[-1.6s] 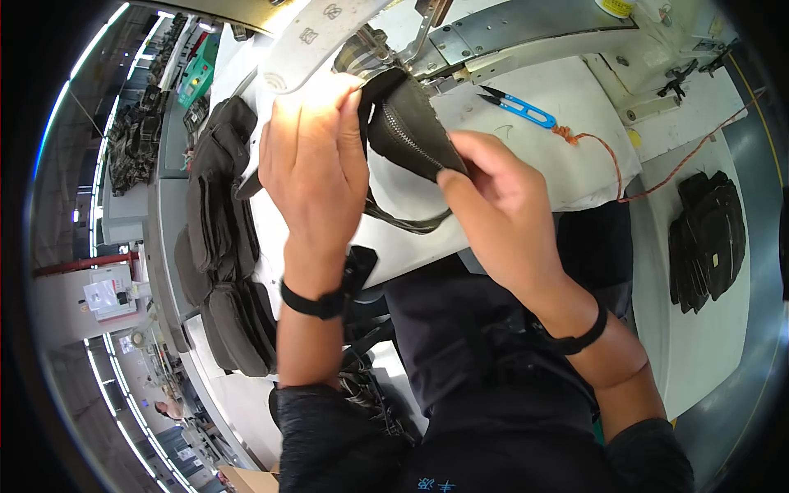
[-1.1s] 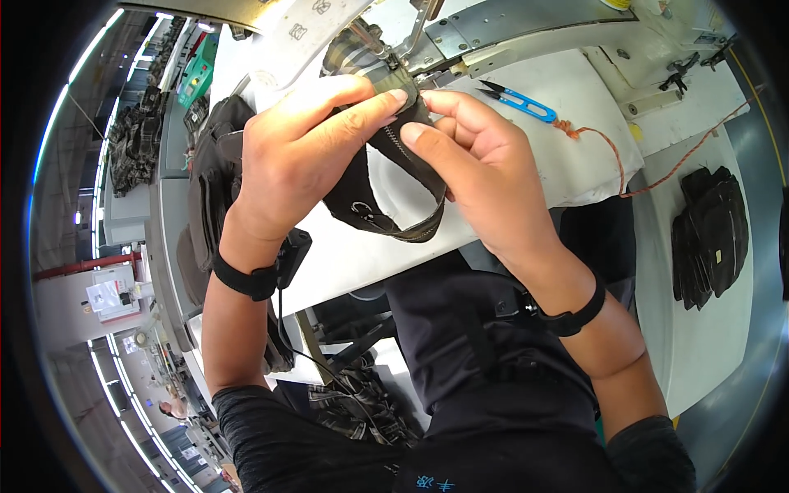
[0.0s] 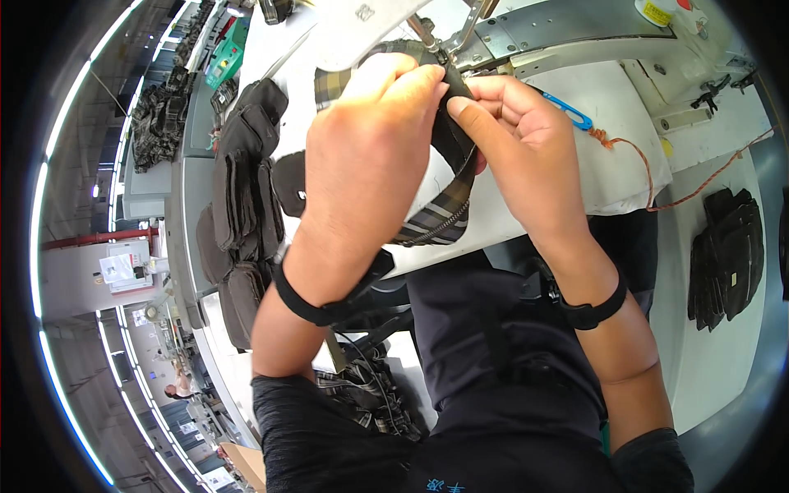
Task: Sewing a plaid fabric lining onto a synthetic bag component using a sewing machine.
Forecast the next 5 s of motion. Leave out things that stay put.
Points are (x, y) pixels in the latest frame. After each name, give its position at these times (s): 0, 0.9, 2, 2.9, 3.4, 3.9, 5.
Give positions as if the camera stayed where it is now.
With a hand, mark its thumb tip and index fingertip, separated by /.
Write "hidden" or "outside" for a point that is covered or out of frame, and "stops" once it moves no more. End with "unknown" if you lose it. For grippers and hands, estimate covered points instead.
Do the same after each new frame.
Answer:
plaid-lined dark zippered bag piece: (441, 154) (421, 132) (415, 119) (449, 98) (433, 101) (449, 121) (418, 134)
left hand: (437, 91)/(433, 76) (468, 222)/(489, 175) (481, 185)/(490, 142) (455, 136)/(456, 96) (448, 135)/(457, 105) (432, 98)/(432, 78) (394, 97)/(425, 80)
right hand: (456, 106)/(451, 102) (502, 201)/(488, 157) (501, 172)/(484, 135) (480, 137)/(469, 112) (479, 147)/(470, 123) (454, 110)/(457, 98) (446, 104)/(445, 107)

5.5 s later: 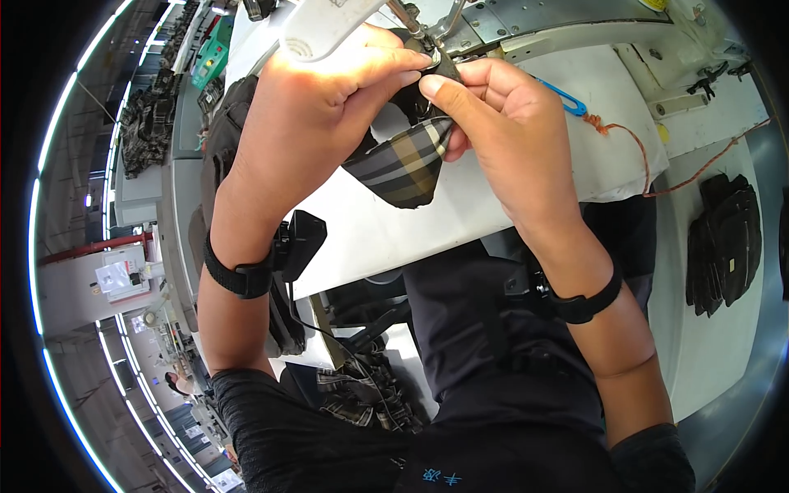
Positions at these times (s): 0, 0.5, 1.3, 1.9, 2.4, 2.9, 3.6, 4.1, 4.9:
plaid-lined dark zippered bag piece: (401, 138) (415, 142) (426, 120) (401, 128) (406, 129) (423, 108) (388, 69) (386, 94) (399, 103)
left hand: (394, 83)/(419, 60) (417, 81)/(420, 62) (415, 94)/(422, 70) (379, 78)/(390, 62) (393, 86)/(398, 69) (418, 97)/(425, 75) (429, 91)/(433, 67) (432, 149)/(452, 111) (441, 162)/(457, 132)
right hand: (425, 82)/(427, 89) (442, 97)/(435, 83) (452, 115)/(464, 138) (441, 111)/(444, 114) (440, 114)/(432, 105) (435, 111)/(432, 97) (435, 103)/(430, 92) (446, 139)/(436, 98) (471, 156)/(464, 118)

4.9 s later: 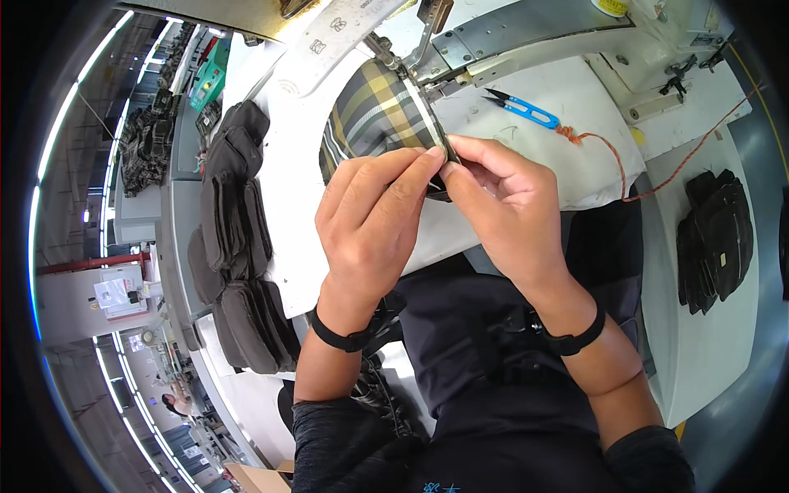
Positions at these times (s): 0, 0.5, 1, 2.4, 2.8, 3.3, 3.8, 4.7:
plaid-lined dark zippered bag piece: (380, 127) (379, 120) (375, 121) (375, 123) (370, 132) (370, 134) (386, 145) (393, 138)
left hand: (421, 180)/(432, 151) (420, 179)/(432, 151) (420, 172)/(436, 151) (414, 170)/(416, 152) (420, 171)/(428, 150) (419, 173)/(423, 153) (355, 121)/(348, 97) (367, 73)/(373, 80)
right hand: (447, 172)/(439, 138) (449, 171)/(444, 142) (448, 171)/(443, 142) (440, 181)/(444, 145) (446, 178)/(442, 142) (447, 175)/(444, 142) (480, 160)/(465, 151) unknown

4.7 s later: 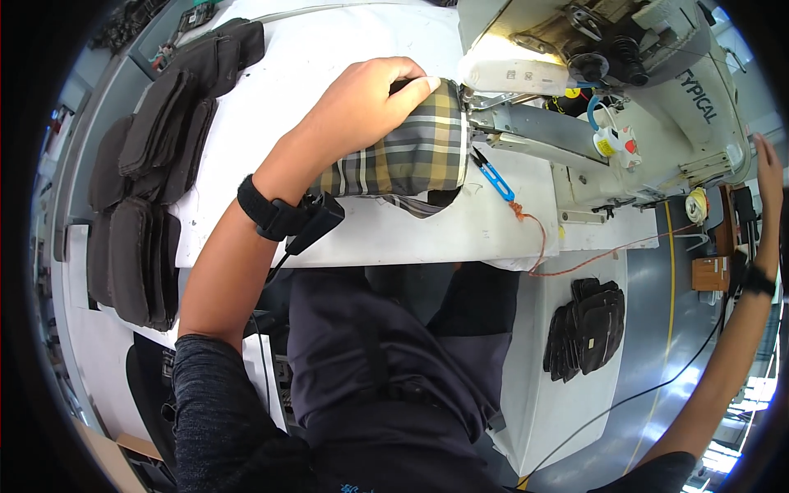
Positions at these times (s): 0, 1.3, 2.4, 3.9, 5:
plaid-lined dark zippered bag piece: (397, 145) (397, 144) (322, 195) (336, 208) (327, 202)
left hand: (422, 86)/(410, 91) (414, 76)/(401, 88) (349, 137)/(347, 130) (344, 171)/(344, 146) (378, 252)/(381, 198)

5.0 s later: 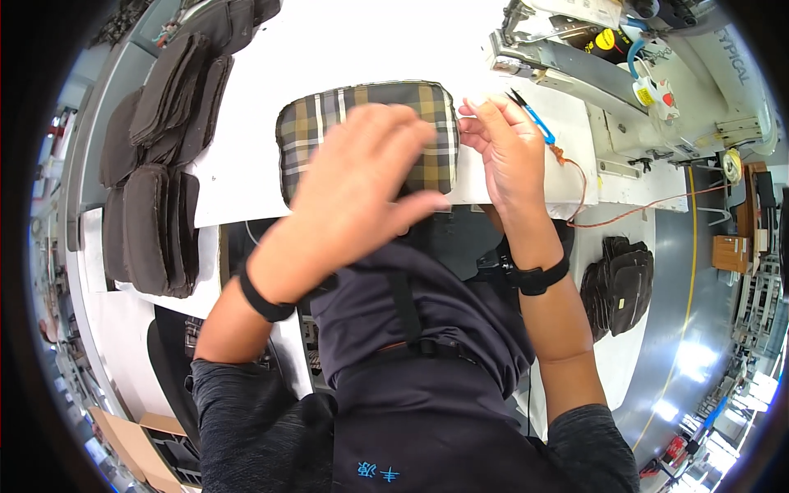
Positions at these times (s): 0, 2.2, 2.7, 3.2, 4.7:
plaid-lined dark zippered bag piece: (364, 136) (379, 186) (401, 187) stops
left hand: (419, 190)/(426, 129) (282, 132)/(297, 107) (360, 108)/(362, 100) (390, 107)/(394, 89) (380, 96)/(393, 83)
right hand: (478, 100)/(467, 101) (530, 151)/(519, 112) (431, 129)/(429, 104) (426, 107)/(414, 98) (433, 105)/(421, 97)

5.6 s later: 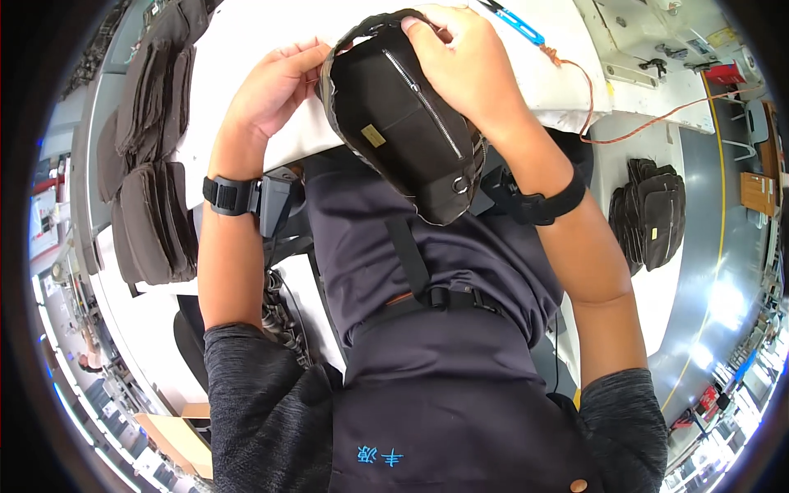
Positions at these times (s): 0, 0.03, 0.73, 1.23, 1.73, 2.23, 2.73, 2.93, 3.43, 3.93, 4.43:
plaid-lined dark zippered bag piece: (401, 117) (401, 117) (354, 113) (319, 80) (333, 115) (376, 157) (392, 195) (395, 186) (377, 149) (379, 139) (370, 138)
blue thread snips: (514, 21) (514, 21) (514, 21) (514, 21) hidden hidden hidden hidden hidden hidden (459, 128)
left hand: (326, 48)/(341, 56) (327, 49)/(342, 57) (315, 89)/(334, 48) (369, 111)/(386, 79) (381, 130)/(392, 113) (374, 123)/(388, 107) (390, 159)/(391, 142) (384, 147)/(384, 133) (406, 100)/(396, 94) (407, 84)/(403, 89) (404, 80)/(403, 84)
right hand: (412, 22)/(411, 20) (414, 22)/(415, 21) (427, 64)/(409, 18) (384, 148)/(412, 84) (399, 164)/(400, 106) (425, 136)/(416, 118) (437, 173)/(439, 159) (440, 173)/(443, 165) (441, 111)/(447, 124) (516, 32)/(522, 24) (476, 79)/(412, 135)

